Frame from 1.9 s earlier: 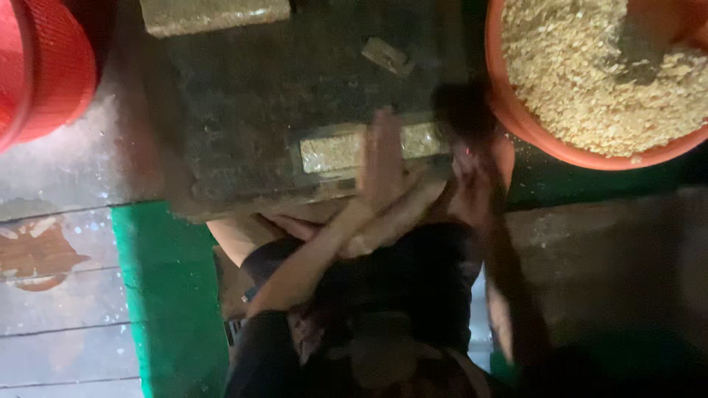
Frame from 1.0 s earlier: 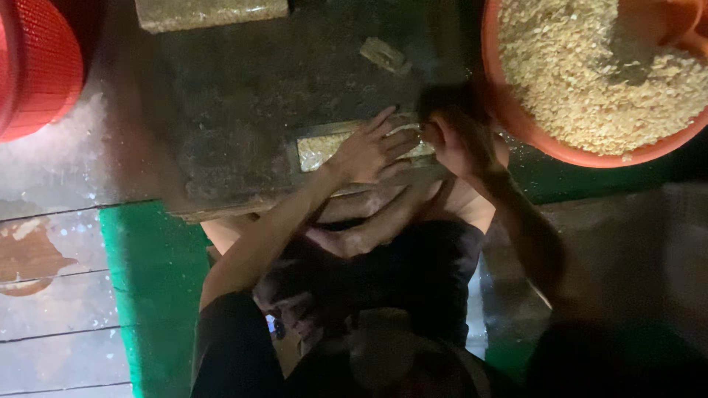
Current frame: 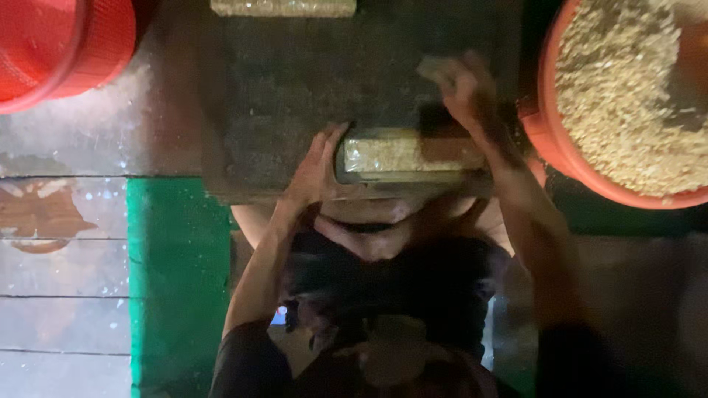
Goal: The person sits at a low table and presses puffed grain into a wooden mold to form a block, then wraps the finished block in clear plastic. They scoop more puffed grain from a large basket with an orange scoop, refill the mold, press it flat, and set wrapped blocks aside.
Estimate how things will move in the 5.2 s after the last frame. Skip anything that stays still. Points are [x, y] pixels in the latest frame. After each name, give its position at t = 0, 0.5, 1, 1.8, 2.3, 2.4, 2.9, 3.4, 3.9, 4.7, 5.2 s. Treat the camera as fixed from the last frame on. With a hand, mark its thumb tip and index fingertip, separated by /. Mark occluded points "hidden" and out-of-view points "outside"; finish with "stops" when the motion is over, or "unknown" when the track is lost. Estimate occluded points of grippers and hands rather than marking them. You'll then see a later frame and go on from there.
rectangular wooden mold: [414, 155] [412, 157] [411, 157] [289, 46] [277, 41] [279, 71] [284, 71] [414, 160] stops
plastic-wrapped grain block: [414, 154] [414, 156] [410, 156] [288, 45] [276, 36] [276, 36] [278, 24] [284, 30] stops
small wooden press tool: [440, 73] [353, 159] [472, 158] [377, 56] [379, 67] [377, 96] [369, 96] [485, 102] [483, 99] [479, 93] [479, 93]
clear plastic sheet: hidden hidden hidden hidden hidden hidden hidden hidden hidden [438, 237] [379, 211]
left hand: [362, 190]/[344, 124] [359, 181]/[340, 123] [358, 189]/[338, 126] [245, 77]/[214, 42] [223, 86]/[181, 49] [229, 107]/[187, 73] [237, 109]/[216, 82] [331, 184]/[317, 158] outside [432, 242]/[440, 237] [349, 192]/[349, 195]
right hand: [433, 72]/[444, 58] [351, 168]/[357, 157] [474, 160]/[481, 156] [383, 36]/[389, 23] [386, 65]/[388, 67] [385, 87]/[390, 97] [377, 90]/[376, 98] [484, 109]/[491, 96] [522, 259]/[524, 262] [464, 239]/[470, 222] [400, 196]/[406, 164]

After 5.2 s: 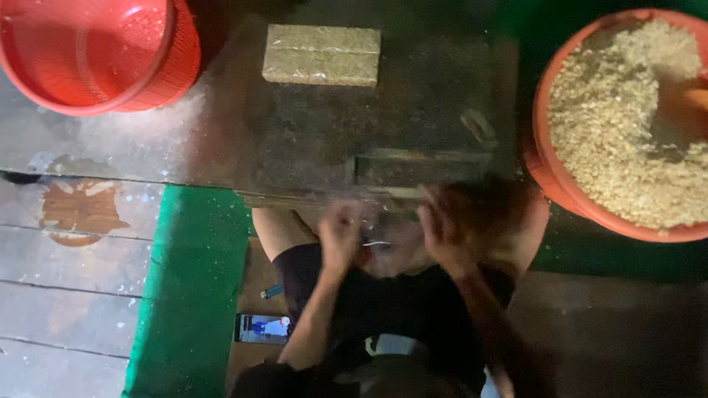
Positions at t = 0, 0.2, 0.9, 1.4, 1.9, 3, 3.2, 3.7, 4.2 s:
clear plastic sheet: [387, 230] [402, 219] [409, 235] [427, 154] [420, 154] [401, 185] [415, 190] stops
left hand: [362, 210]/[361, 213] [396, 210]/[385, 208] [414, 188]/[410, 190] [398, 178]/[395, 171] [389, 183]/[389, 185] [345, 179]/[324, 157] [385, 203]/[375, 162] [395, 206]/[378, 163] [351, 185]/[359, 167]
right hand: [408, 218]/[415, 190] [407, 232]/[415, 206] [440, 210]/[447, 181] [428, 172]/[424, 174] [460, 165]/[454, 161] [491, 203]/[495, 205] [489, 185]/[501, 179] [490, 187]/[491, 183] [468, 197]/[475, 190]

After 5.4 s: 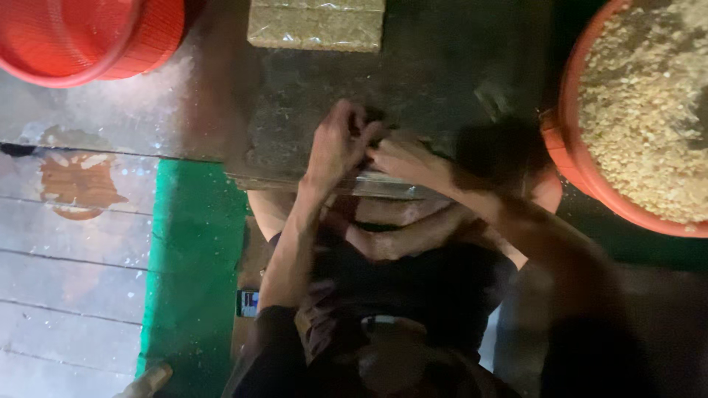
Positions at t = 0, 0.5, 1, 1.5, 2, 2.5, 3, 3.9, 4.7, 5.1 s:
clear plastic sheet: [412, 171] [449, 177] [449, 177] [449, 177] [418, 176] [422, 161] stops
orange plastic scoop: outside outside outside outside outside outside [450, 110] [456, 135] [556, 113] outside
left hand: [372, 132]/[357, 122] [377, 174]/[373, 169] [346, 163]/[347, 159] [330, 175]/[332, 158] [402, 217]/[432, 184] [402, 191]/[408, 170] [370, 173]/[364, 156] [374, 131]/[361, 114] [409, 160]/[406, 136] [441, 157]/[437, 144]
right hand: [378, 163]/[379, 156] [677, 79]/[681, 72] outside outside outside outside [475, 137]/[489, 133] [484, 167]/[495, 146] [570, 150]/[582, 126] outside

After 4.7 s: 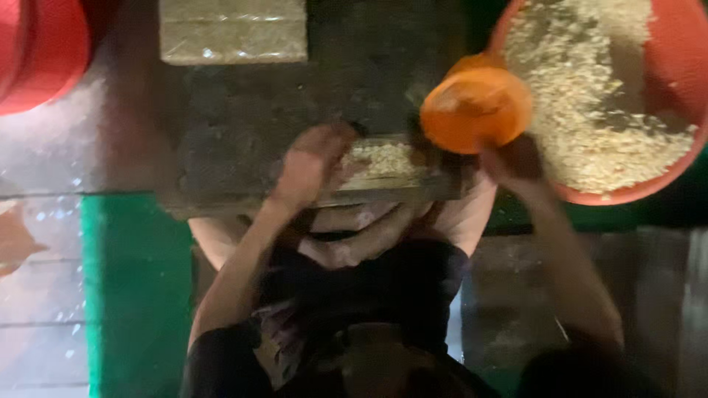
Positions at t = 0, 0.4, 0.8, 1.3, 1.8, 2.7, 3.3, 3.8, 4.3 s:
orange plastic scoop: [476, 106] [654, 67] [641, 72] stops
left hand: [348, 166]/[342, 143] [376, 160]/[372, 147] [376, 195]/[380, 147] [313, 192]/[297, 133] [312, 183]/[308, 166] [316, 182]/[308, 177] [382, 165]/[384, 145] [355, 185]/[354, 170] [359, 138]/[349, 142]
right hand: [490, 139]/[497, 116] [622, 74]/[642, 69] [595, 76]/[582, 66] [556, 89]/[546, 81] [356, 178]/[346, 172] [410, 168]/[402, 167] [584, 75]/[583, 65] [576, 91]/[579, 72] [413, 159]/[409, 146]

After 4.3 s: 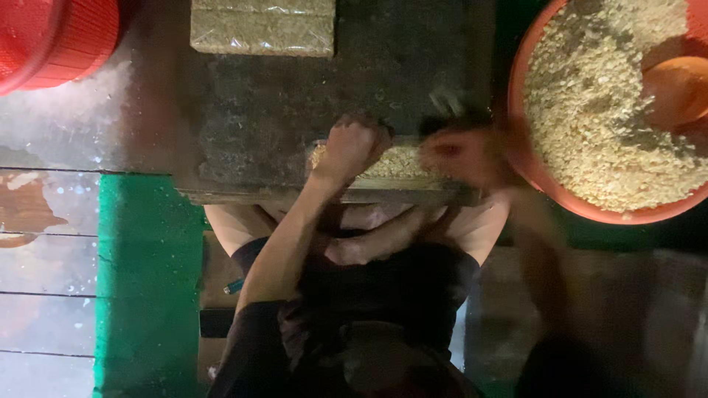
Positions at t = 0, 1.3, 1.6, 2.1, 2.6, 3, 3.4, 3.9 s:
left hand: [382, 139]/[371, 142] [317, 130]/[319, 104] [329, 149]/[328, 146] [312, 125]/[319, 136] [343, 148]/[337, 147] [322, 130]/[326, 129] [316, 124]/[322, 131] [324, 145]/[325, 142]
right hand: [435, 164]/[432, 151] [321, 184]/[346, 141] [393, 176]/[421, 146] [301, 195]/[314, 150] [356, 185]/[383, 143] [348, 193]/[365, 147] [310, 206]/[320, 156] [335, 192]/[355, 145]

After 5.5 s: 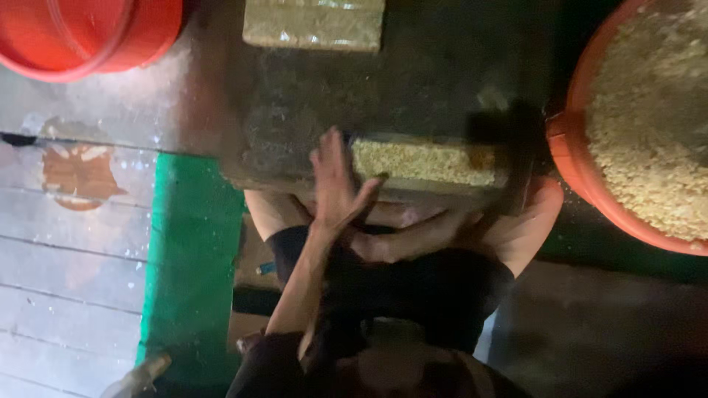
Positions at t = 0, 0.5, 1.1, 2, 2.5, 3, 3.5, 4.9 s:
clear plastic sheet: [426, 168] [426, 168] [415, 163] [422, 151] [423, 156] stops
left hand: [374, 179]/[335, 136] [374, 188]/[379, 162] [408, 212]/[422, 168] [373, 151]/[377, 125] [413, 167]/[408, 133] [369, 171]/[369, 141] [365, 178]/[372, 147] [372, 167]/[357, 142]

